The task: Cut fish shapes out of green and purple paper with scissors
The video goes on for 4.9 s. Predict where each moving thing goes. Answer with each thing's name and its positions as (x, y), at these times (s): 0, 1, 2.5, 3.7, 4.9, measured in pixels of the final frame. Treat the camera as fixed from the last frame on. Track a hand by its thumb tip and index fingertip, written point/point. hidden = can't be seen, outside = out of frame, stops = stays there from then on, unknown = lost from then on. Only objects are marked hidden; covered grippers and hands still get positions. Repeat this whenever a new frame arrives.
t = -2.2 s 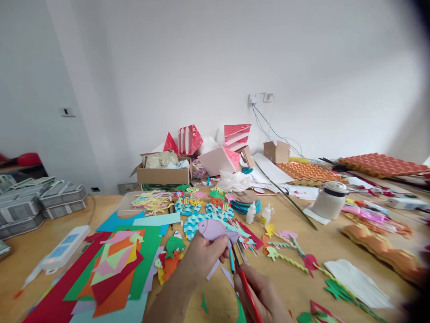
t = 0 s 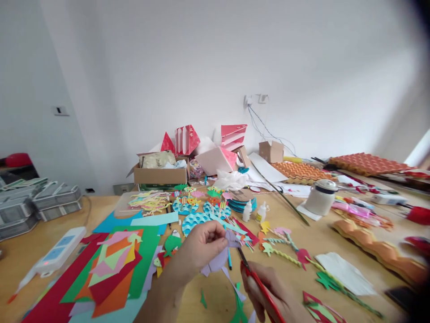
purple paper fish: (221, 255) (227, 258) (234, 266) (235, 268) (235, 272)
left hand: (229, 242)/(226, 242) (237, 240)/(231, 244) (241, 244)/(236, 251) (243, 244)/(237, 254) (243, 247)/(238, 257)
right hand: (243, 271)/(255, 300) (241, 272)/(241, 297) unknown

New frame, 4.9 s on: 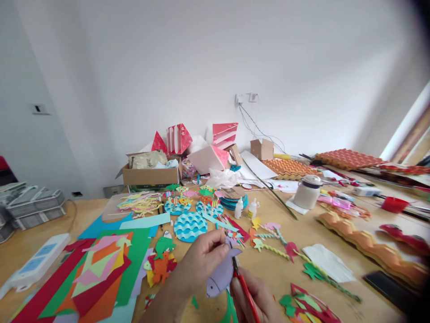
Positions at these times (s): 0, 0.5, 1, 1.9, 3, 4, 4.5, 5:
purple paper fish: (223, 271) (223, 273) (222, 274) (218, 280) (216, 283) (214, 285) (211, 285) (212, 289)
red-handled scissors: (240, 278) (240, 281) (240, 281) (241, 280) (241, 283) (241, 287) (241, 289) (245, 297)
left hand: (231, 245)/(227, 256) (230, 246)/(229, 257) (231, 247)/(227, 258) (231, 252)/(228, 262) (230, 256)/(227, 267) (229, 258)/(223, 267) (227, 261)/(222, 268) (230, 268)/(225, 275)
right hand: (229, 275)/(235, 298) (230, 275)/(234, 298) (231, 277)/(234, 304) (233, 280)/(237, 304) (232, 283)/(239, 309) (231, 284)/(238, 316) (231, 288)/(237, 317) (237, 296)/outside

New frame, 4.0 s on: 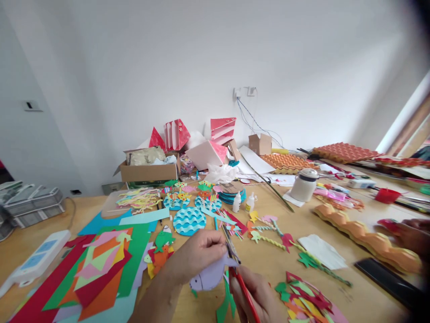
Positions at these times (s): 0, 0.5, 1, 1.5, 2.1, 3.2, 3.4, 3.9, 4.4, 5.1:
purple paper fish: (212, 275) (209, 275) (210, 278) (215, 271) (216, 265) (223, 246) (220, 243) (220, 246) (227, 239) (216, 239)
red-handled scissors: (238, 275) (238, 277) (242, 285) (258, 287) (237, 241) (253, 241) (254, 241) (251, 240) (253, 241) (245, 237)
left hand: (227, 249)/(221, 258) (225, 252)/(220, 259) (227, 259)/(223, 265) (231, 252)/(228, 257) (225, 244)/(220, 246) (220, 248)/(215, 253) (216, 244)/(210, 249) (217, 246)/(210, 251) (209, 233)/(210, 243) (221, 241)/(220, 241)
right hand: (228, 273)/(236, 303) (228, 277)/(235, 303) (234, 284)/(239, 312) (255, 284)/(254, 314) (220, 254)/(228, 246) (236, 242)/(243, 240) (237, 242)/(244, 240) (235, 243)/(240, 240) (235, 244)/(240, 239) (228, 242)/(233, 237)

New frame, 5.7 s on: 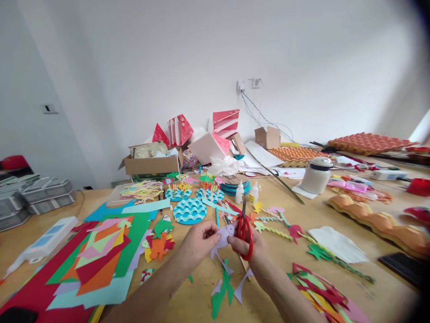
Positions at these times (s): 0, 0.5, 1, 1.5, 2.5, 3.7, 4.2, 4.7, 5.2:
purple paper fish: (222, 239) (222, 234) (215, 230) (210, 227) (205, 221) stops
red-handled scissors: (243, 228) (251, 224) (246, 231) (238, 234) (230, 246) (226, 249) stops
left hand: (223, 236)/(220, 238) (203, 215)/(208, 221) (227, 230)/(224, 234) (220, 230)/(218, 236) (214, 224)/(215, 229) stops
right hand: (226, 235)/(233, 229) (233, 230)/(239, 224) (226, 233)/(234, 232) (221, 241)/(226, 239) (224, 246)/(218, 262) (219, 247)/(219, 272) (221, 247)/(220, 269) (220, 253)/(220, 270) (221, 252)/(217, 266)

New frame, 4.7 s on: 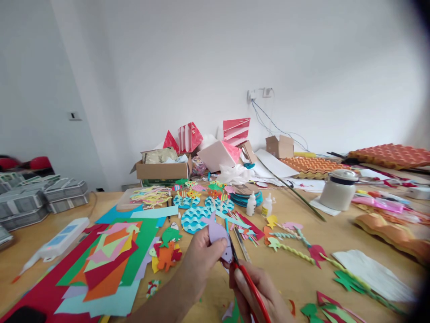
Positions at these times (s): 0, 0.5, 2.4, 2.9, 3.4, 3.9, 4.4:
purple paper fish: (218, 235) (218, 236) (218, 236) (217, 235) (221, 238) (226, 244) (231, 245)
red-handled scissors: (239, 266) (238, 267) hidden hidden (243, 264) (257, 256) (271, 246)
left hand: (229, 240)/(228, 245) (230, 239)/(229, 245) (230, 240)/(229, 246) (227, 239)/(228, 245) (229, 241)/(228, 250) (233, 249)/(231, 254) (229, 239)/(228, 244)

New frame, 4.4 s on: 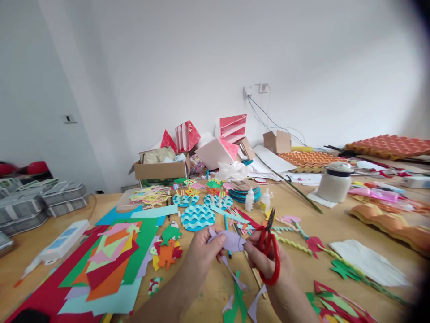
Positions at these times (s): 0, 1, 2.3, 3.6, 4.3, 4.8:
purple paper fish: (229, 240) (228, 246) (221, 245) (219, 247) stops
red-handled scissors: (267, 240) (257, 246) (235, 259) stops
left hand: (227, 234)/(226, 239) (234, 244)/(232, 250) (226, 236)/(226, 237) (226, 239)/(227, 241) stops
right hand: (242, 241)/(250, 241) (235, 251)/(240, 247) (231, 260)/(232, 284) (228, 260)/(237, 286) (232, 262)/(236, 289) (230, 262)/(234, 289)

